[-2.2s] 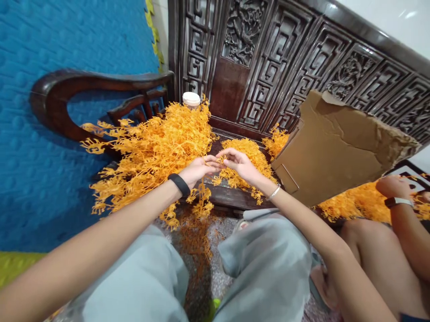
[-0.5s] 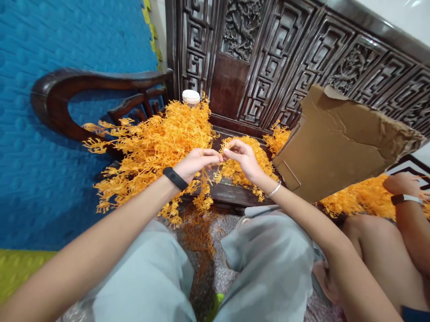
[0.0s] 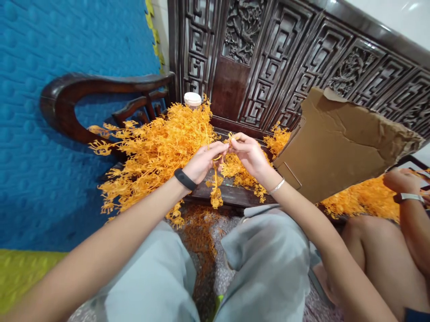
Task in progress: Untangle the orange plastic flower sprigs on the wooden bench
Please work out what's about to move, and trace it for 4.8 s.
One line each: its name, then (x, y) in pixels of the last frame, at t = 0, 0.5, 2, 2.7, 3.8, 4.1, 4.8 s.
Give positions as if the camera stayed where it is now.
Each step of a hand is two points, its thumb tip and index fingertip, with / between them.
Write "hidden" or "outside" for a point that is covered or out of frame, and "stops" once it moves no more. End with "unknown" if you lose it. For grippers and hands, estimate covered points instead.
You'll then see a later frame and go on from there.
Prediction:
orange plastic flower sprig: (216, 177) (221, 194) (223, 185) (235, 217) (215, 181) (211, 181) (220, 183)
left hand: (230, 147)/(228, 155) (235, 167)/(230, 173) (231, 156)/(229, 161) (248, 182)/(247, 191) (227, 150)/(215, 160) (223, 148)/(211, 154) (232, 156)/(229, 154)
right hand: (230, 141)/(233, 144) (254, 137)/(257, 135) (229, 149)/(233, 156) (257, 143)/(257, 145) (241, 139)/(237, 151) (231, 158)/(232, 155) (243, 146)/(250, 149)

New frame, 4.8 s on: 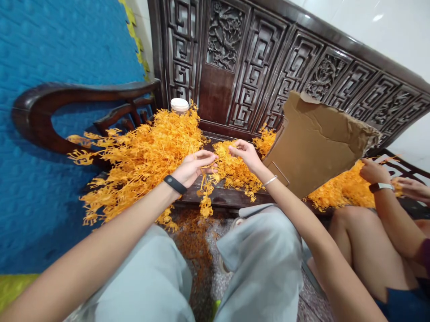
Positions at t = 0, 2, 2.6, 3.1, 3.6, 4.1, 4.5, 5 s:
orange plastic flower sprig: (206, 185) (207, 217) (199, 205) (195, 192) (196, 186) (197, 186) (203, 188) (197, 206)
left hand: (217, 158)/(214, 157) (229, 184)/(222, 194) (221, 177)/(214, 188) (211, 163)/(202, 173) (203, 156)/(194, 168) (208, 157)/(200, 169) (215, 157)/(210, 167) (214, 173)/(206, 187)
right hand: (227, 148)/(235, 151) (255, 143)/(256, 148) (246, 150)/(247, 153) (250, 150)/(251, 150) (214, 163)/(209, 165) (220, 152)/(224, 157) (223, 152)/(224, 152) (252, 142)/(251, 145)

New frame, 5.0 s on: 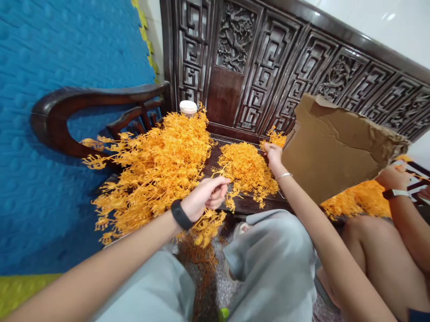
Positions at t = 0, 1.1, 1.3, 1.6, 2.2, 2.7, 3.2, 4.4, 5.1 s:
orange plastic flower sprig: (211, 215) (200, 195) (198, 194) (200, 196) (194, 201) (211, 192) (217, 186) (213, 188) (214, 197)
left hand: (228, 179)/(220, 195) (207, 162)/(203, 177) (205, 160)/(201, 172) (211, 161)/(209, 173) (210, 168)/(206, 178) (212, 157)/(208, 167) (206, 152)/(200, 165) (204, 151)/(201, 164) (224, 163)/(220, 171)
right hand: (262, 146)/(261, 149) (214, 178)/(214, 175) (214, 168)/(216, 168) (221, 155)/(222, 158) (260, 153)/(260, 151) (228, 144)/(228, 150) (220, 158)/(221, 169) (224, 168)/(227, 155) (235, 166)/(226, 162)

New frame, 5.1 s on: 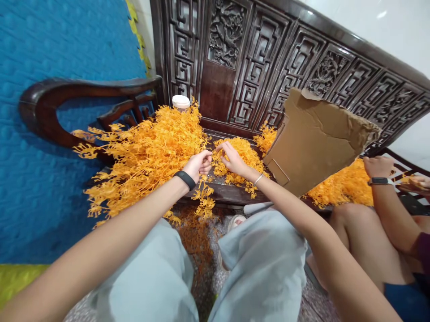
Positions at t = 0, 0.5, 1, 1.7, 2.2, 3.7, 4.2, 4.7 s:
orange plastic flower sprig: (204, 186) (211, 180) (200, 180) (202, 179) (205, 180) (194, 185) (198, 181) (200, 180)
left hand: (214, 153)/(209, 161) (216, 149)/(212, 158) (202, 146)/(198, 155) (199, 145)/(196, 152) (203, 148)/(201, 155) (194, 150)/(200, 152) (207, 151)/(206, 151) (207, 149)/(208, 151)
right hand: (225, 158)/(216, 154) (256, 150)/(256, 140) (244, 146)/(245, 142) (206, 159)/(204, 160) (214, 153)/(215, 159) (202, 176)/(202, 174) (205, 159)/(207, 161) (212, 151)/(214, 153)

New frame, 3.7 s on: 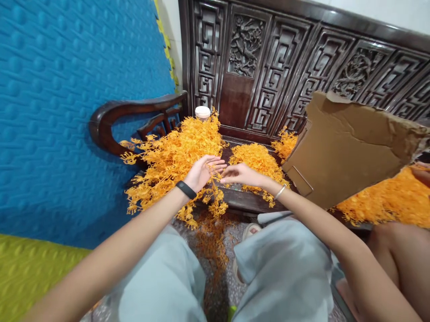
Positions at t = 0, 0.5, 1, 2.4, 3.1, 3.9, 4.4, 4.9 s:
orange plastic flower sprig: (214, 191) (217, 186) (219, 185) (232, 196) (230, 198) (232, 185) (225, 176) (229, 177)
left hand: (214, 157)/(220, 159) (227, 157)/(226, 157) (227, 155)/(227, 158) (241, 167)/(238, 172) (234, 163)/(230, 172) (221, 141)/(214, 158) (215, 140)/(210, 153) (212, 140)/(209, 152)
right hand: (221, 182)/(222, 180) (225, 165)/(226, 167) (231, 157)/(232, 160) (249, 142)/(247, 143) (269, 151)/(268, 148) (240, 187)/(236, 187) (242, 183)/(235, 175) (232, 183)/(233, 178)

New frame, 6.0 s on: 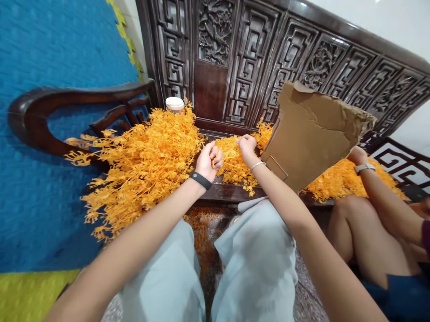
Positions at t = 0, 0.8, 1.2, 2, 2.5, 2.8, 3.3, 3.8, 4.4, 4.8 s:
orange plastic flower sprig: (225, 159) (224, 148) (214, 201) (194, 190) (207, 173) (186, 174) (193, 184) (204, 179) (197, 170) (192, 165)
left hand: (215, 142)/(209, 157) (207, 131)/(200, 148) (213, 166)/(194, 189) (189, 156)/(171, 177) (183, 119)/(183, 137) (179, 133)/(186, 141) (176, 133)/(198, 132) (204, 160)/(210, 160) (206, 172)/(200, 176) (206, 175)/(203, 180)
right hand: (237, 140)/(238, 141) (233, 123)/(234, 126) (261, 135)/(263, 135) (229, 162)/(220, 159) (215, 171)/(212, 171) (216, 190)/(209, 184) (201, 190)/(196, 183) (207, 160)/(210, 162) (206, 152)/(208, 155) (201, 156)/(205, 159)

